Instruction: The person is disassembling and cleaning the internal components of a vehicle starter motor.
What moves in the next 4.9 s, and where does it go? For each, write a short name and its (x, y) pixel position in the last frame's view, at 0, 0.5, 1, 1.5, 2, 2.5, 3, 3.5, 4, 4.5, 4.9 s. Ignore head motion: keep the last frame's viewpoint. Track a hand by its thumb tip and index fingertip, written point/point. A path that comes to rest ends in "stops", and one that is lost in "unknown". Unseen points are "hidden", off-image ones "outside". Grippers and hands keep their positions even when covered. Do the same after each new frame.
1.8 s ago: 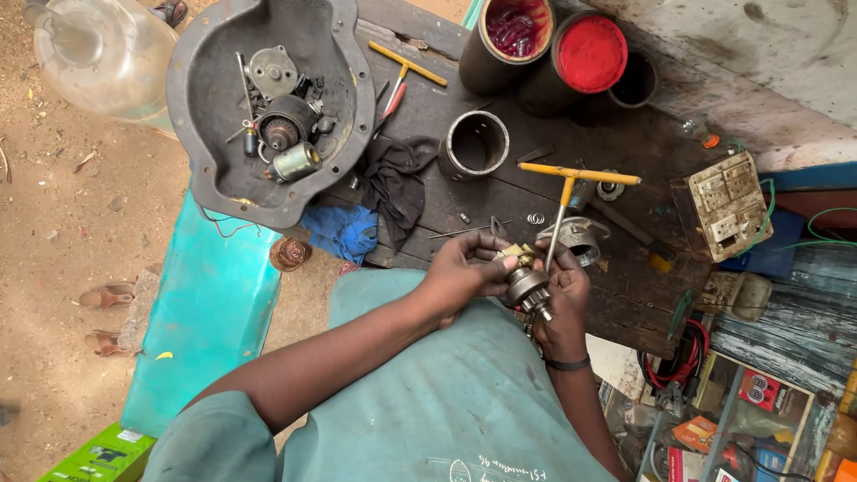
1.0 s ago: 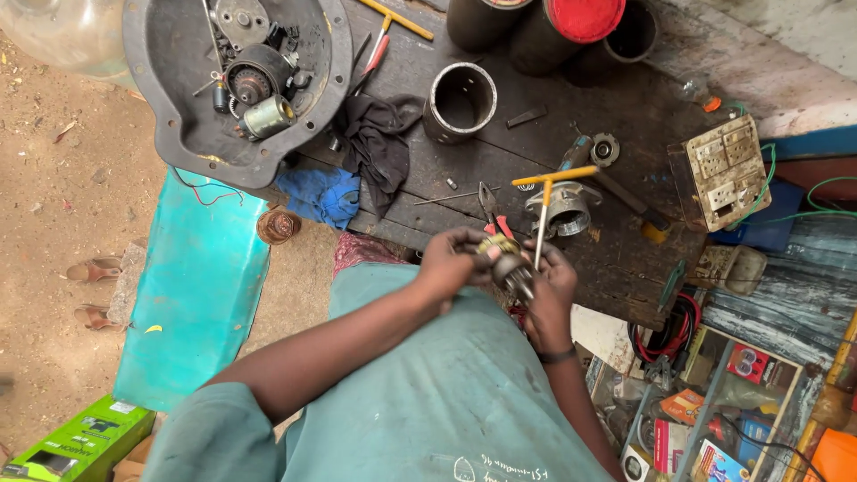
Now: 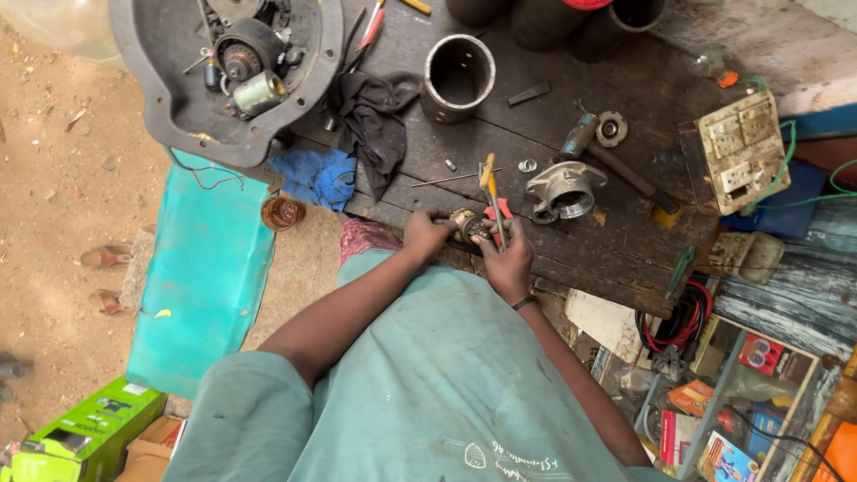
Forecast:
starter drive pinion gear assembly: (471, 228) (466, 221) (461, 222) (464, 223) (463, 221) (461, 219) (457, 211) stops
yellow T-handle socket wrench: (494, 197) (485, 196) (569, 232) (551, 272) (533, 267) (521, 267) (517, 257) (517, 258) (517, 252) (515, 246) (513, 254)
red-handled pliers: (499, 210) (499, 210) (499, 210) (499, 210) (499, 210) (499, 210) (499, 210) (485, 198) (601, 305) (723, 480) (625, 356)
left hand: (460, 221)/(450, 217) (460, 222)/(465, 200) (460, 237)/(467, 200) (464, 238)/(471, 208) (464, 237)/(470, 207) (463, 235)/(469, 208) (474, 245)/(481, 230) (473, 241)/(481, 230) (471, 237)/(479, 228) (469, 235)/(477, 225) (462, 232)/(481, 224)
right hand: (475, 237)/(495, 233) (467, 232)/(489, 236) (528, 239)/(536, 230) (523, 252)/(534, 251) (507, 249)/(511, 246) (495, 245)/(495, 242) (500, 243)/(514, 221) (491, 243)/(508, 221) (566, 324)/(586, 316) (596, 387)/(613, 395) (573, 347)/(605, 330)

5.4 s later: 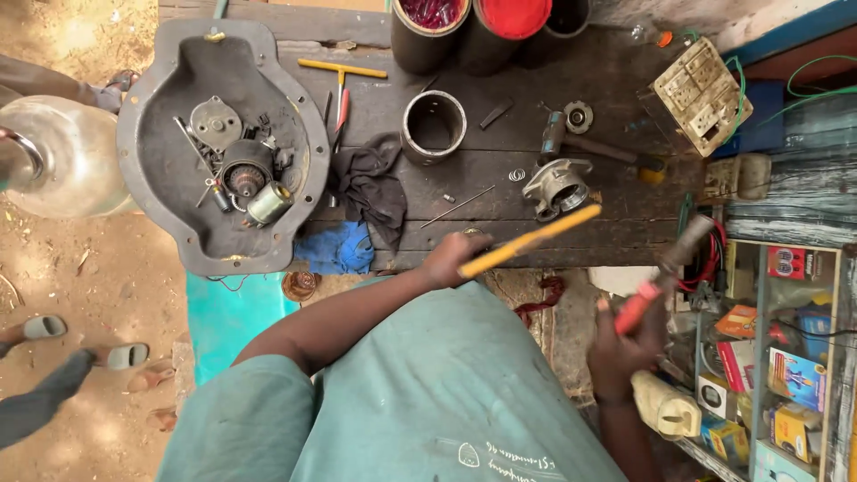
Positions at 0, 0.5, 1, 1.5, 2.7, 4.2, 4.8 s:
starter drive pinion gear assembly: (473, 237) (472, 244) (469, 240) (487, 237) (757, 334) (699, 354) (737, 380)
yellow T-handle socket wrench: (516, 246) (381, 175) (359, 166) (373, 182) (418, 193) stops
red-handled pliers: (657, 281) (558, 237) (558, 233) (558, 233) (558, 233) hidden hidden
left hand: (484, 263)/(495, 241) (425, 229)/(424, 224) (399, 240)/(393, 235) (390, 243)/(381, 233) (702, 271)/(716, 292) (662, 358)/(694, 284) (679, 416)/(686, 295)
right hand: (601, 304)/(660, 278) (528, 265)/(571, 237) (449, 262)/(483, 218) (474, 244)/(491, 225) outside/(854, 296) (712, 358)/(739, 330) (741, 391)/(755, 356)

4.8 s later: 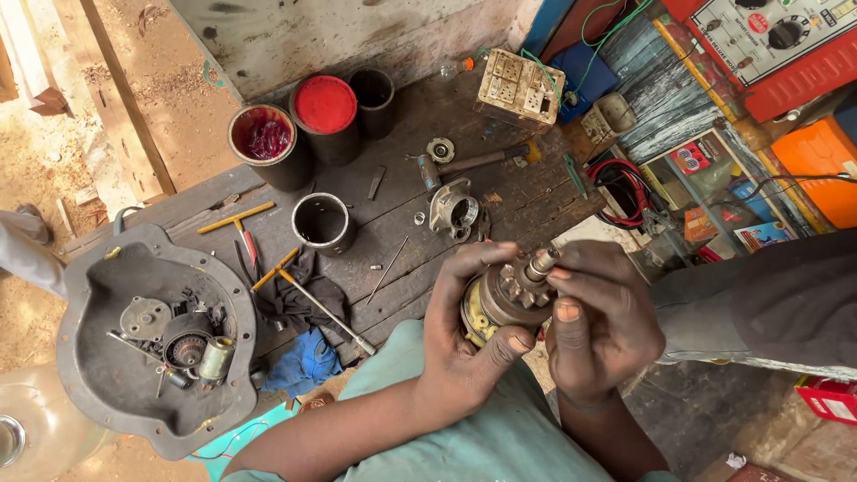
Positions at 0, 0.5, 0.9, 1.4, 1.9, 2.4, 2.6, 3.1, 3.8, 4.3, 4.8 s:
starter drive pinion gear assembly: (509, 293) (510, 279) (503, 277) (494, 276) (495, 276) (494, 288) (498, 291) (496, 284) (488, 267) (418, 272) (421, 306)
left hand: (526, 342)/(504, 254) (524, 320)/(500, 241) (514, 312)/(495, 241) (509, 311)/(488, 239) (491, 306)/(487, 242) (474, 302)/(495, 251) (459, 286)/(505, 256) (474, 304)/(496, 246) (498, 302)/(472, 251) (409, 278)/(410, 258) (418, 308)/(416, 297)
right hand: (562, 298)/(562, 268) (550, 282)/(554, 254) (547, 274)/(545, 247) (530, 276)/(533, 251) (559, 279)/(551, 250) (551, 261)/(545, 251) (552, 261)/(539, 258) (552, 270)/(541, 251) (491, 292)/(489, 216) (439, 275)/(420, 245) (431, 310)/(414, 292)

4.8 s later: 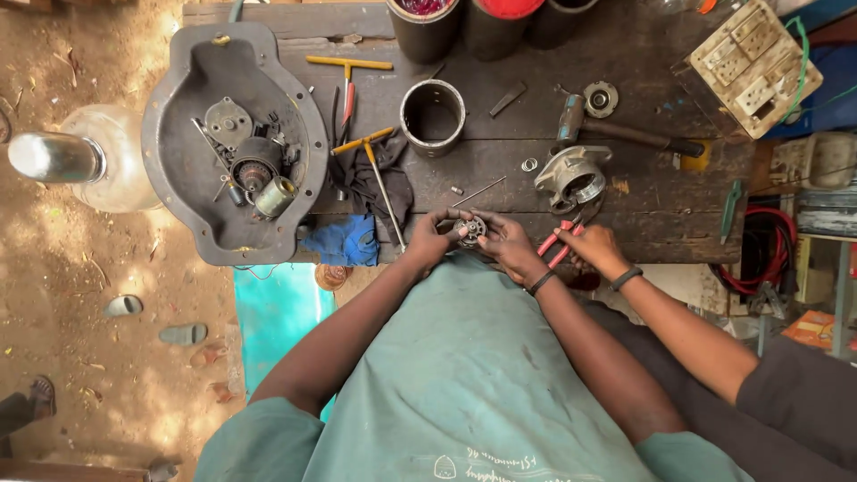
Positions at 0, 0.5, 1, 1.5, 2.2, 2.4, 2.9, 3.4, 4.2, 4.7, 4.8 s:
starter drive pinion gear assembly: (470, 230) (476, 231) (469, 235) (469, 235) (457, 241) (459, 241) (459, 241) (461, 237) (465, 231) (463, 242) (464, 241)
thin metal rod: (477, 193) (477, 193) (477, 193) (477, 193) (424, 211) (425, 211) (436, 208) (483, 201) (464, 208) (461, 195) (460, 194)
left hand: (466, 230)/(470, 219) (469, 238)/(473, 227) (466, 241)/(469, 235) (465, 241)/(462, 236) (454, 250)/(440, 236) (446, 246)/(432, 241) (430, 219)/(422, 207) (465, 216)/(479, 209) (465, 241)/(467, 218) (461, 250)/(462, 231) (460, 250)/(462, 231)
right hand: (478, 241)/(471, 212) (481, 249)/(478, 215) (517, 250)/(519, 246) (482, 238)/(482, 236) (465, 209)/(462, 198) (468, 205)/(461, 196) (486, 208)/(474, 194) (521, 202)/(526, 199) (480, 273)/(479, 255) (477, 280)/(477, 264) (477, 280)/(475, 264)

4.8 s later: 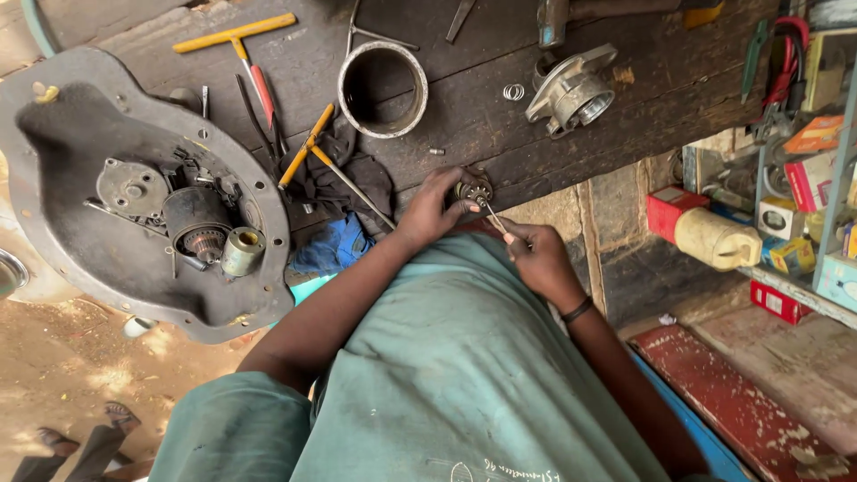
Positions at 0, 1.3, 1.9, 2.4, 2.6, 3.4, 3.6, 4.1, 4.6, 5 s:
starter drive pinion gear assembly: (474, 191) (466, 197) (466, 202) (469, 205) (469, 204) (471, 202) (470, 203) (470, 202) (470, 203) (463, 205)
left hand: (476, 208)/(470, 182) (468, 215)/(469, 185) (468, 221)/(480, 189) stops
right hand: (506, 238)/(496, 216) (504, 242)/(498, 226) (499, 238)/(491, 226) (497, 241)/(488, 232) (496, 240)/(487, 231) (496, 238)/(485, 232) (495, 238)/(486, 234) (494, 229)/(486, 228) (529, 234)/(530, 242) (530, 226)/(521, 231)

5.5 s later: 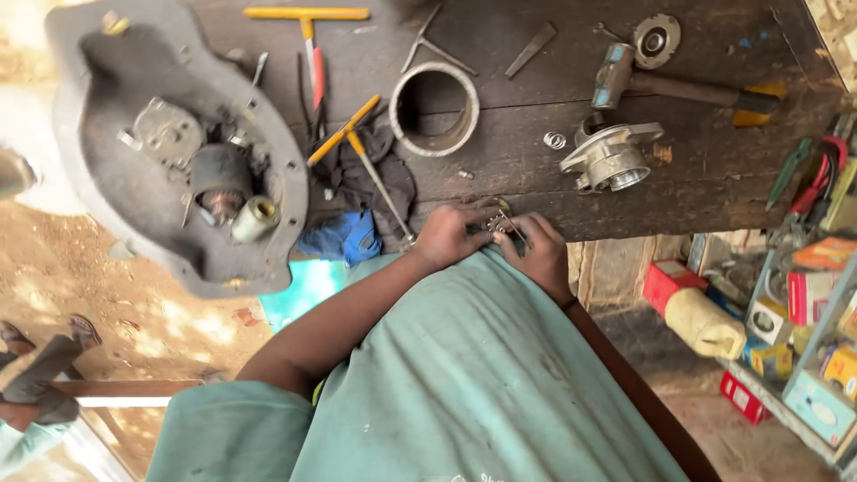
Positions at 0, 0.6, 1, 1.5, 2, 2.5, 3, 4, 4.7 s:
starter drive pinion gear assembly: (497, 221) (494, 231) (477, 238) (477, 238) (477, 238) (477, 238) (477, 238) hidden hidden
yellow T-handle socket wrench: (370, 165) (370, 165) (356, 165) (361, 242) (289, 364) (239, 360) (296, 386) (539, 268) (553, 281)
thin metal rod: (512, 225) (504, 231) (544, 201) (478, 222) hidden hidden hidden hidden hidden
pliers with one red and one black handle: (311, 88) (311, 88) (311, 88) (311, 88) (298, 63) (391, 157) (496, 264) (581, 289) (585, 299)
left hand: (495, 242)/(499, 212) (491, 247)/(495, 216) (380, 192)/(351, 197) (366, 258)/(364, 255) (264, 396)/(262, 381) (212, 405)/(218, 390) outside (552, 413)/(583, 359) (564, 405)/(595, 363)
right hand: (498, 236)/(507, 223) (489, 245)/(504, 231) (539, 209)/(546, 188) (472, 224)/(464, 213) (311, 137)/(280, 115) (333, 165)/(329, 158) (451, 305)/(452, 287) (568, 290)/(550, 286) (569, 303)/(556, 297)

